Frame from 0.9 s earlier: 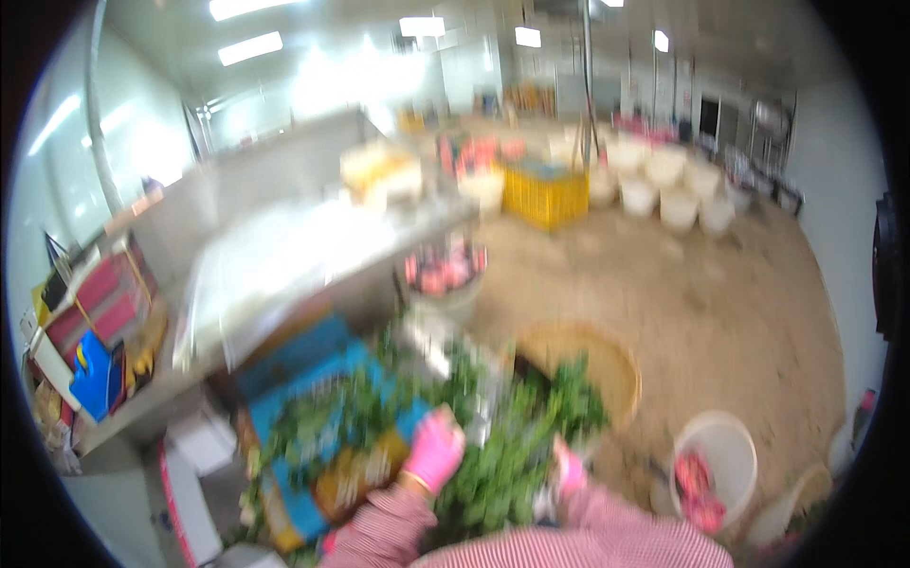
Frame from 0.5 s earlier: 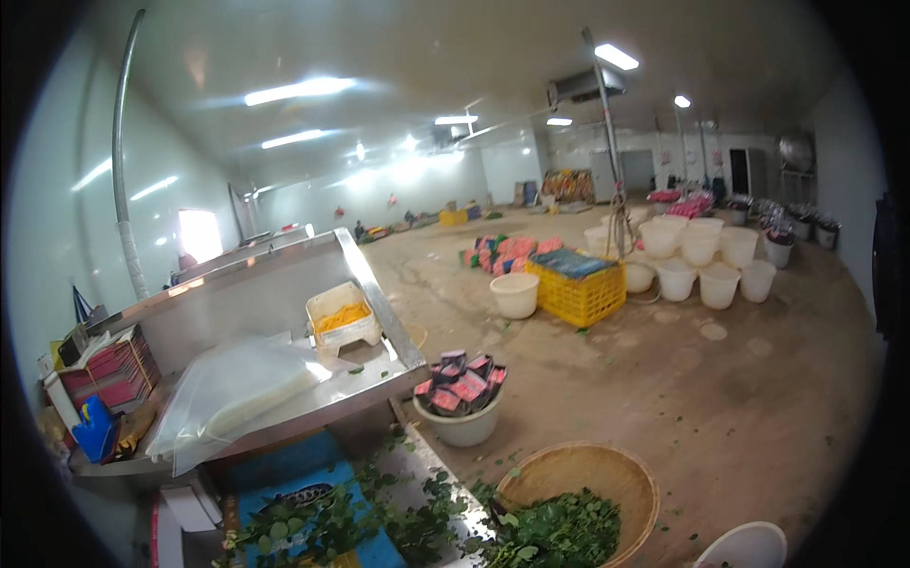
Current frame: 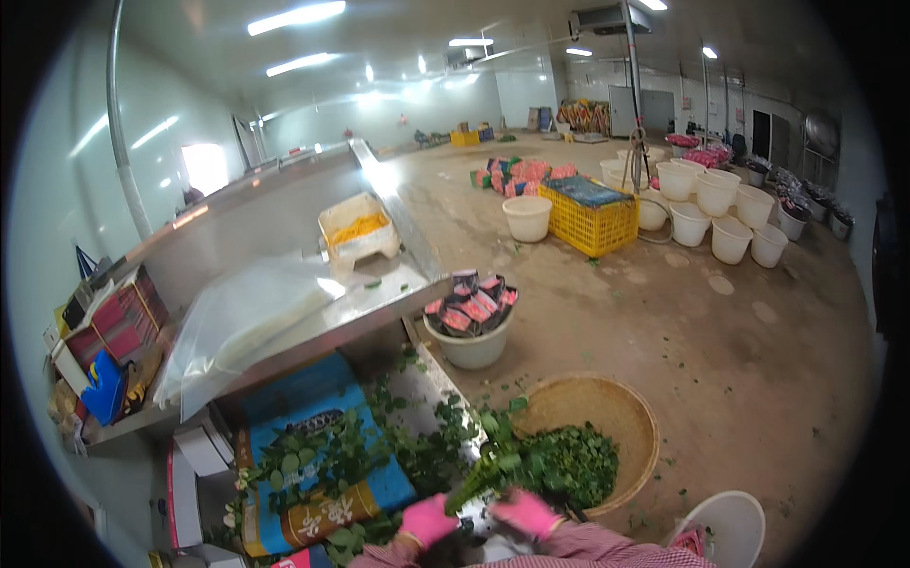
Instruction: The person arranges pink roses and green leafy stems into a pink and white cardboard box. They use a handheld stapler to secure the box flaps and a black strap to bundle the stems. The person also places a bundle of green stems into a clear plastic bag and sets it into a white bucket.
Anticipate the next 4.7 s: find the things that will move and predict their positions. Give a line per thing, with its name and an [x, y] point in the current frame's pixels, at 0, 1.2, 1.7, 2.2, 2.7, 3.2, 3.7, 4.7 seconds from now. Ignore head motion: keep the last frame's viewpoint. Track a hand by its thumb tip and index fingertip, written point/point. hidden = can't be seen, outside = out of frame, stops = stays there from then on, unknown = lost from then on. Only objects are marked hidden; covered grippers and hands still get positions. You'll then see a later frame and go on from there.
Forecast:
rose bunch with pink and navy cardboard wrap: [427, 525] [427, 521] [439, 520] [432, 525] [423, 516] [381, 500] [343, 490] [381, 511]
black long-handled stem cutter lever: hidden hidden hidden [464, 457] [576, 488] [521, 470] stops
left hand: [461, 515]/[447, 505] [514, 498]/[515, 496] [532, 478]/[529, 475] [508, 490]/[509, 488] [506, 486]/[503, 480] [476, 493]/[465, 479] [436, 481]/[427, 464] [433, 495]/[423, 478]

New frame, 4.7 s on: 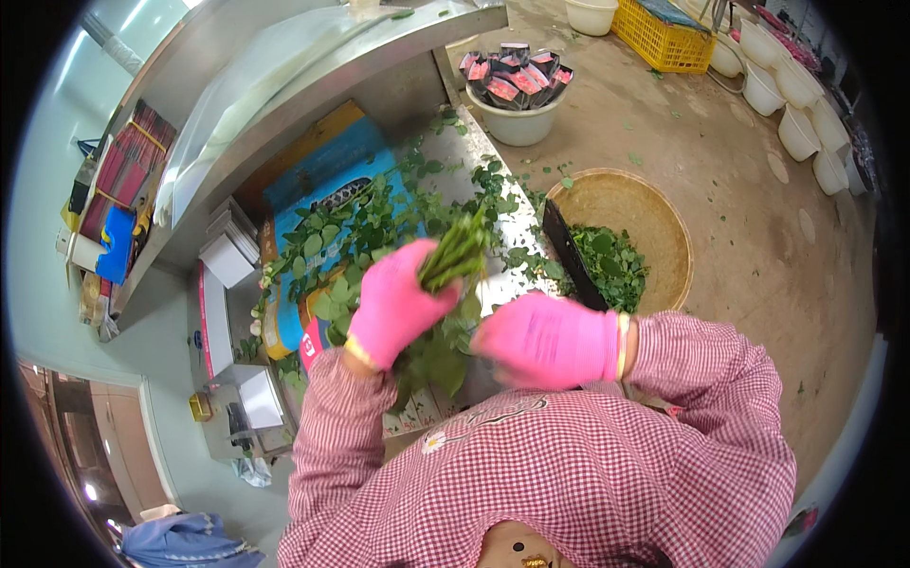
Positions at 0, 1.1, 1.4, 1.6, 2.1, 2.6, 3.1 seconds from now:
rose bunch with pink and navy cardboard wrap: [391, 305] [381, 367] [359, 374] [363, 365] [422, 348] [480, 303] [470, 287]
yellow rubber band: hidden [448, 374] [421, 372] [423, 367] [559, 296] [569, 244] [553, 216]
clear plastic bag: [263, 71] [263, 71] [263, 71] [263, 71] [263, 71] [223, 95] [231, 85]
left hand: [458, 284]/[447, 259] [446, 388]/[448, 354] [424, 390]/[420, 351] [430, 381]/[426, 347] [510, 320]/[507, 259] [217, 147]/[217, 144] [193, 112]/[194, 110]
right hand: [503, 362]/[494, 345] [441, 321]/[468, 327] [466, 364]/[481, 353] [474, 366]/[473, 350] [516, 344]/[508, 314] [518, 314]/[550, 307] [493, 267]/[521, 262]

